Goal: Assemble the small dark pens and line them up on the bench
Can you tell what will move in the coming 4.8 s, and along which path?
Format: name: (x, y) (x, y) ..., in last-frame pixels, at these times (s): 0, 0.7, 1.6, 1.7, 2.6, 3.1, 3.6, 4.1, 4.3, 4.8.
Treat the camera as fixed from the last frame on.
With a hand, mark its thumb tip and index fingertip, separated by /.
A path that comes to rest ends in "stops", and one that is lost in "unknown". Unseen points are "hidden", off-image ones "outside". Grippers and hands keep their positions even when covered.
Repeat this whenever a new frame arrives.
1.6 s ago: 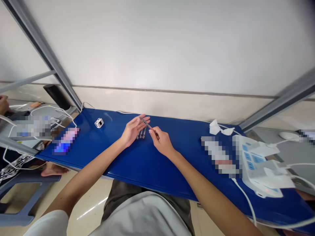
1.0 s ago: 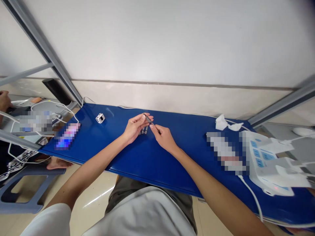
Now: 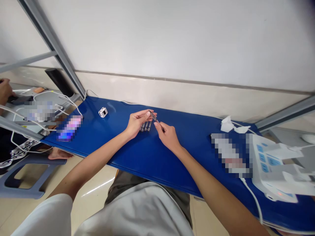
left hand: (151, 112)/(153, 111) (152, 113)/(155, 110) (153, 114)/(150, 118) (153, 114)/(152, 115) (153, 116)/(155, 114) (155, 117)/(149, 120) (154, 115)/(155, 116) (153, 114)/(149, 119) (153, 116)/(154, 115) (149, 110)/(146, 114)
right hand: (155, 123)/(163, 132) (154, 124)/(162, 132) (156, 123)/(157, 131) (156, 122)/(156, 131) (158, 122)/(155, 121) (155, 124)/(157, 124) (156, 123)/(154, 123) stops

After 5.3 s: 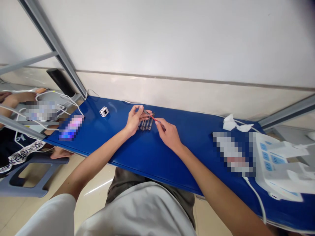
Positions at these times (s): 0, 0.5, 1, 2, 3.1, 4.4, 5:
left hand: (145, 105)/(143, 109) (143, 104)/(141, 108) (145, 106)/(143, 109) (153, 111)/(153, 115) (154, 112)/(155, 115) (155, 114)/(157, 115) (155, 114)/(157, 115)

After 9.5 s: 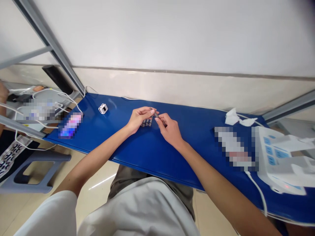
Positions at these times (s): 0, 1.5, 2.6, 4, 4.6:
dark pen with red refill: (158, 117) (174, 121) (177, 123) (164, 118) (164, 118)
left hand: (155, 111)/(157, 111) (148, 103)/(150, 108) (144, 100)/(147, 107) (145, 114)/(152, 112) (140, 114)/(147, 110)
right hand: (156, 119)/(158, 120) (188, 102)/(179, 116) (192, 105)/(187, 120) (158, 118)/(159, 119) (155, 124)/(159, 119)

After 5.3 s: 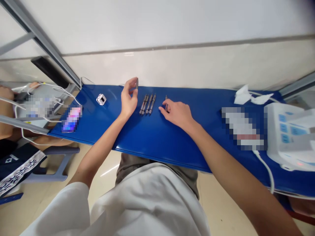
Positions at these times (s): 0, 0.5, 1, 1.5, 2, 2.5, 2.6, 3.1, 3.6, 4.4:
dark pen with gray tip: (136, 86) (160, 89) (175, 85) (173, 88) (163, 93) (160, 93) (160, 92) (160, 93) (161, 93) (160, 90)
left hand: (139, 87)/(138, 77) (159, 85)/(158, 81) (153, 83)/(156, 84) (149, 83)/(154, 83) (153, 80)/(162, 79) (158, 82)/(162, 82) (159, 82)/(162, 82) (160, 81)/(163, 84) (157, 82)/(164, 82) (158, 82)/(160, 83)
right hand: (160, 107)/(163, 106) (159, 94)/(159, 93) (170, 87)/(166, 94) (169, 87)/(165, 94) (160, 92)/(158, 100) (157, 94)/(156, 100) (157, 94)/(155, 100) (158, 95)/(156, 99) (158, 94)/(158, 98) (159, 92)/(157, 98)

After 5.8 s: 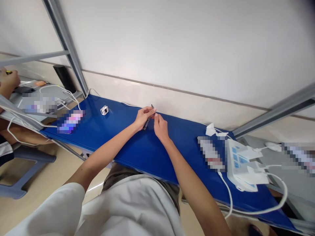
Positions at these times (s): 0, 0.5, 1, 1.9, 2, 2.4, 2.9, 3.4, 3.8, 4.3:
dark pen with gray tip: (156, 113) (156, 112) (152, 110) (148, 107) (148, 107) (145, 106) (144, 106) (153, 112) stops
left hand: (157, 109)/(154, 112) (156, 109)/(156, 108) (153, 105)/(150, 107) (147, 101)/(146, 104) (146, 101)/(146, 103) (143, 98)/(143, 102) (142, 98)/(142, 102) (154, 106)/(152, 109) (156, 108)/(155, 112) (156, 108)/(159, 110)

